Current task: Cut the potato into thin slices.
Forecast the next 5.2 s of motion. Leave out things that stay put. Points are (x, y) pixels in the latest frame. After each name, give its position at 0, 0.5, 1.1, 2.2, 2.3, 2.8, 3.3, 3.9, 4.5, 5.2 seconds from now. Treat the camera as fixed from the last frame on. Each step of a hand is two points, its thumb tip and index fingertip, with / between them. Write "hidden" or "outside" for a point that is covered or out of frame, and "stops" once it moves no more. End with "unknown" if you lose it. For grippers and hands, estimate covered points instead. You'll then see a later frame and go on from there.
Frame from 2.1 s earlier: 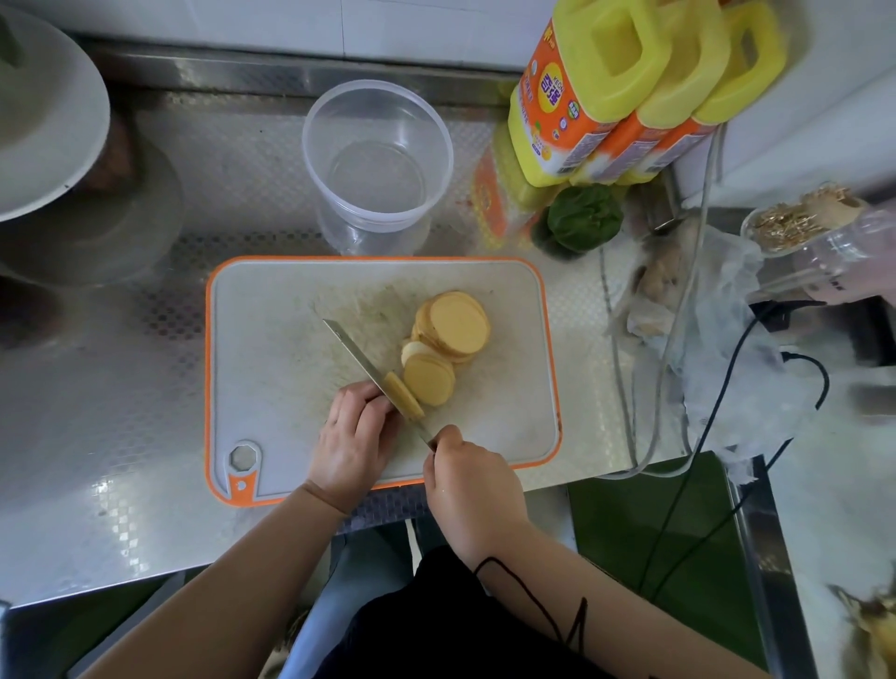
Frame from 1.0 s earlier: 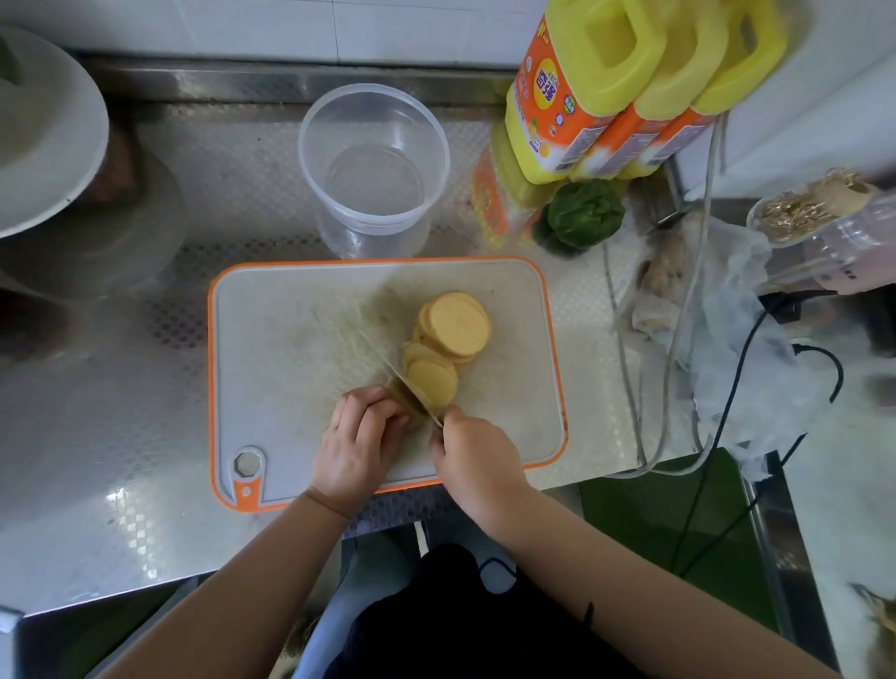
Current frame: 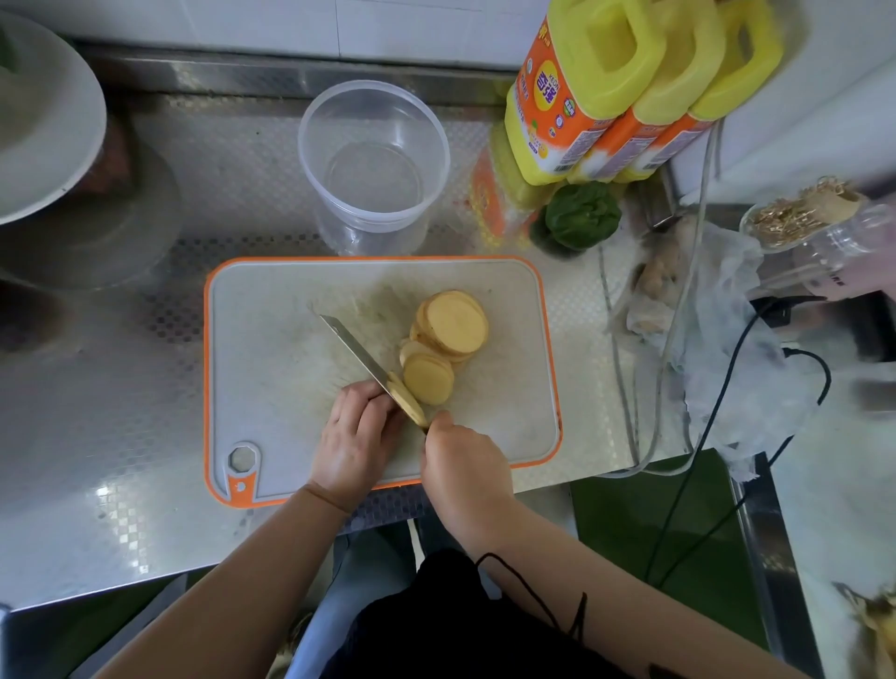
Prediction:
steel kitchen cleaver: (377, 374) (396, 376) (404, 368) (397, 382) (397, 381) (406, 370) (400, 373) (404, 390) (403, 395) (391, 373)
left hand: (399, 400)/(395, 391) (397, 401)/(399, 374) (403, 407)/(387, 393) (396, 421)/(382, 387) (395, 423)/(383, 384) (396, 425)/(379, 391) (402, 403)/(395, 392) (394, 401)/(391, 392) stops
right hand: (437, 432)/(435, 430) (431, 423)/(439, 424) (429, 417)/(444, 399) (438, 431)/(440, 427) (436, 437)/(440, 429) (442, 417)/(449, 418) (434, 418)/(442, 430) (440, 437)/(439, 441) (440, 436)/(444, 451) (425, 428)/(431, 436)

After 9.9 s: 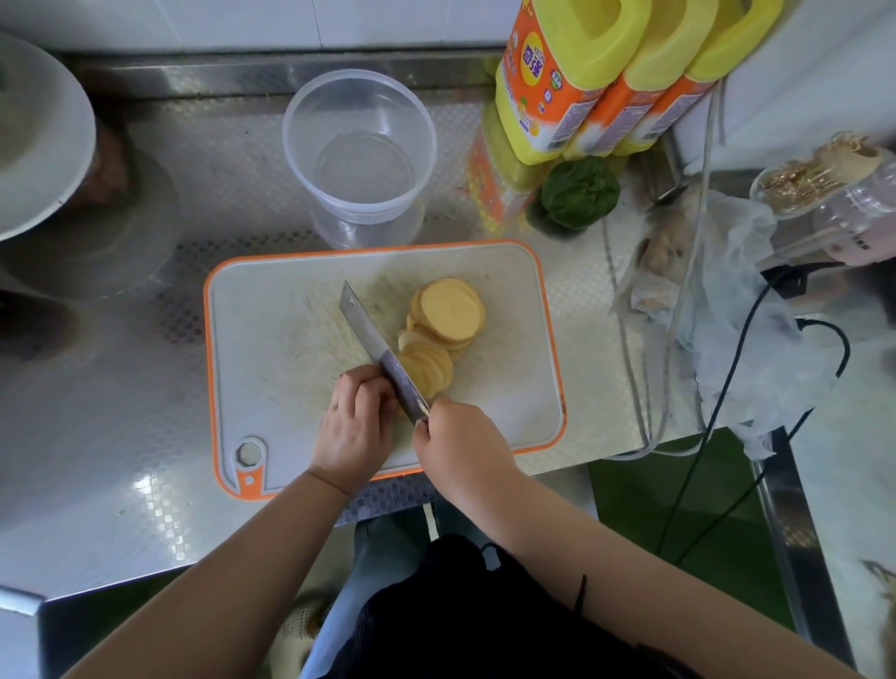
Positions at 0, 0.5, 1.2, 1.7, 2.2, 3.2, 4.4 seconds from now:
steel kitchen cleaver: (385, 356) (379, 354) (365, 354) (377, 354) (383, 351) (459, 306) (476, 336)
peeled potato piece: (392, 399) (388, 397) (382, 403) (385, 397) (392, 397) (406, 390) (409, 383)
left hand: (381, 391)/(387, 385) (380, 389)/(385, 385) (374, 396)/(377, 389) (385, 402)/(379, 390) (407, 404)/(391, 385) (424, 404)/(403, 353) (432, 399)/(385, 358)
right hand: (422, 415)/(438, 436) (412, 408)/(423, 420) (400, 419)/(415, 403) (408, 409)/(423, 405) (415, 400)/(433, 397) (489, 377)/(512, 398) (506, 399)/(514, 406)

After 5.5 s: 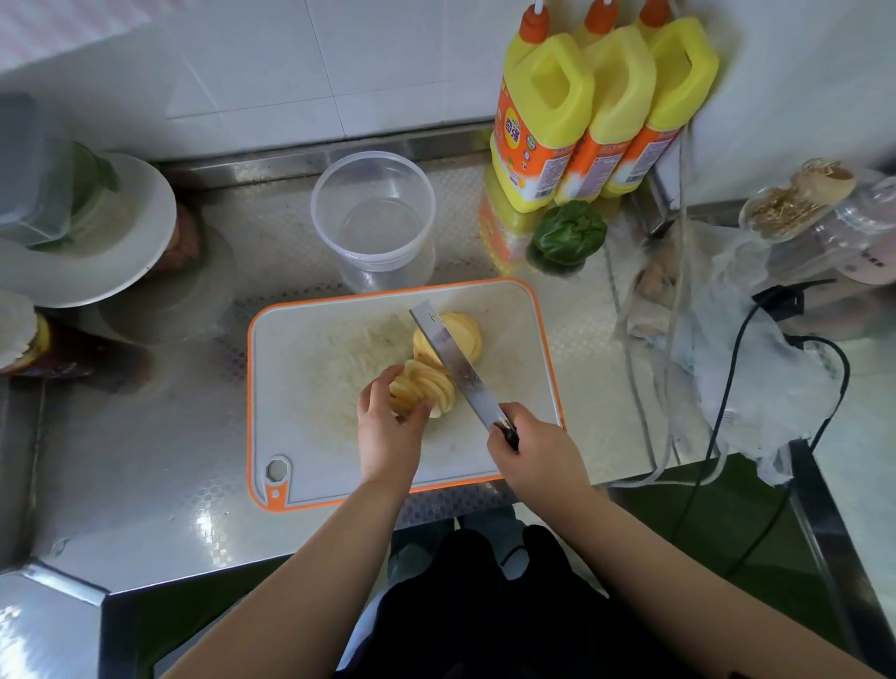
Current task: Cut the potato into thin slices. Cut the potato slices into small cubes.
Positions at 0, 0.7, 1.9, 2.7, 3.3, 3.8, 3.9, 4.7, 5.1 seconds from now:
steel kitchen cleaver: (459, 370) (427, 403) (410, 392) (401, 396) (376, 419) (399, 434) (408, 431) (377, 413) (369, 422)
peeled potato piece: (403, 396) (378, 416) (399, 421) (388, 430) (386, 428) (391, 437) (391, 437) (377, 433) (385, 430)
left hand: (428, 398)/(404, 363) (367, 434)/(375, 394) (368, 478)/(405, 433) (389, 438)/(381, 430) (385, 433)/(382, 433) (380, 413)/(379, 409) (402, 382)/(390, 395) (364, 441)/(363, 438) (380, 437)/(378, 434)
right hand: (492, 423)/(489, 410) (476, 440)/(486, 448) (439, 423)/(453, 422) (438, 431)/(448, 438) (439, 454)/(437, 452) (432, 444)/(435, 444) (434, 446)/(435, 444) (422, 437)/(432, 445) (439, 503)/(436, 482)

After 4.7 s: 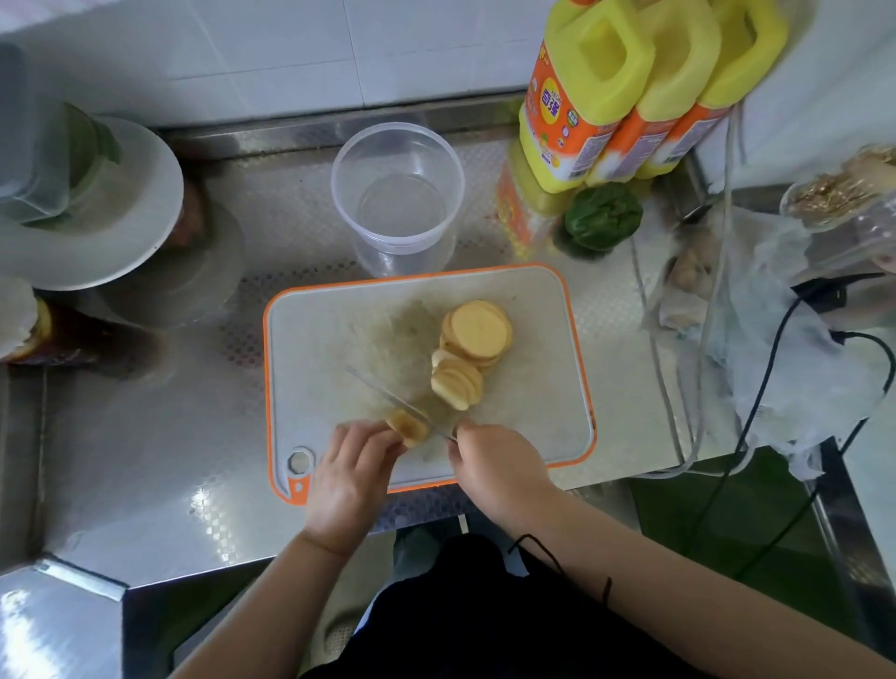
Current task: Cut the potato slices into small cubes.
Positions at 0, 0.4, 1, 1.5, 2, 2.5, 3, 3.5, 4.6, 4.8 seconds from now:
steel kitchen cleaver: (406, 406) (397, 415) (397, 405) (432, 433) (441, 433) (402, 418) (396, 418) (392, 409) (424, 430) (398, 410)
left hand: (394, 436)/(393, 432) (407, 430)/(403, 427) (405, 431)/(407, 426) (434, 390)/(427, 397) (446, 383)/(422, 399) (397, 437)/(393, 433) (400, 431)/(396, 425) (400, 433)/(398, 428) (438, 360)/(429, 347) (399, 439)/(394, 433)
right hand: (454, 431)/(462, 439) (470, 498)/(468, 478) (465, 443)/(455, 436) (455, 455)/(454, 452) (448, 433)/(450, 431) (448, 450)/(457, 454) (461, 454)/(451, 455) (453, 448)/(448, 440) (440, 431)/(453, 441) (443, 440)/(452, 449)

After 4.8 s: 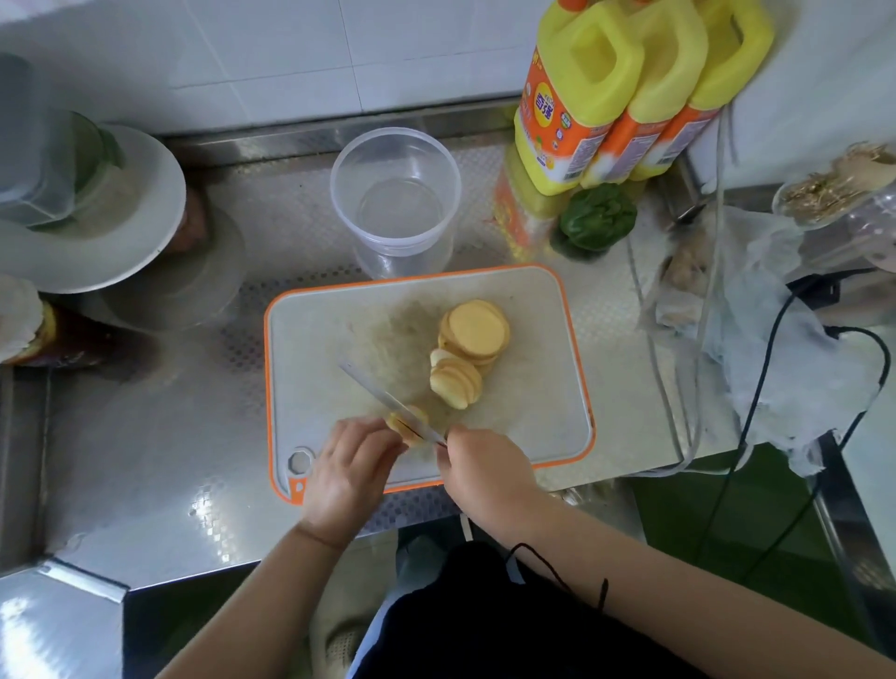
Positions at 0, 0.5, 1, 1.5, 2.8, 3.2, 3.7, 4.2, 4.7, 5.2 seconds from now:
steel kitchen cleaver: (396, 407) (388, 416) (393, 416) (402, 426) (393, 403) (384, 416) (404, 392) (389, 411) stops
left hand: (397, 436)/(393, 430) (394, 433)/(394, 432) (393, 428)/(394, 430) (388, 407)/(389, 406) (395, 438)/(387, 433) (391, 446)/(393, 436) (390, 451)/(397, 430) (388, 447)/(395, 434) (389, 443)/(396, 427) (391, 446)/(400, 429)
right hand: (442, 437)/(451, 446) (445, 451)/(445, 452) (456, 456)/(447, 452) (442, 453)/(440, 451) (431, 437)/(448, 446) (430, 450)/(436, 450) (440, 426)/(458, 439) (435, 443)/(451, 452) stops

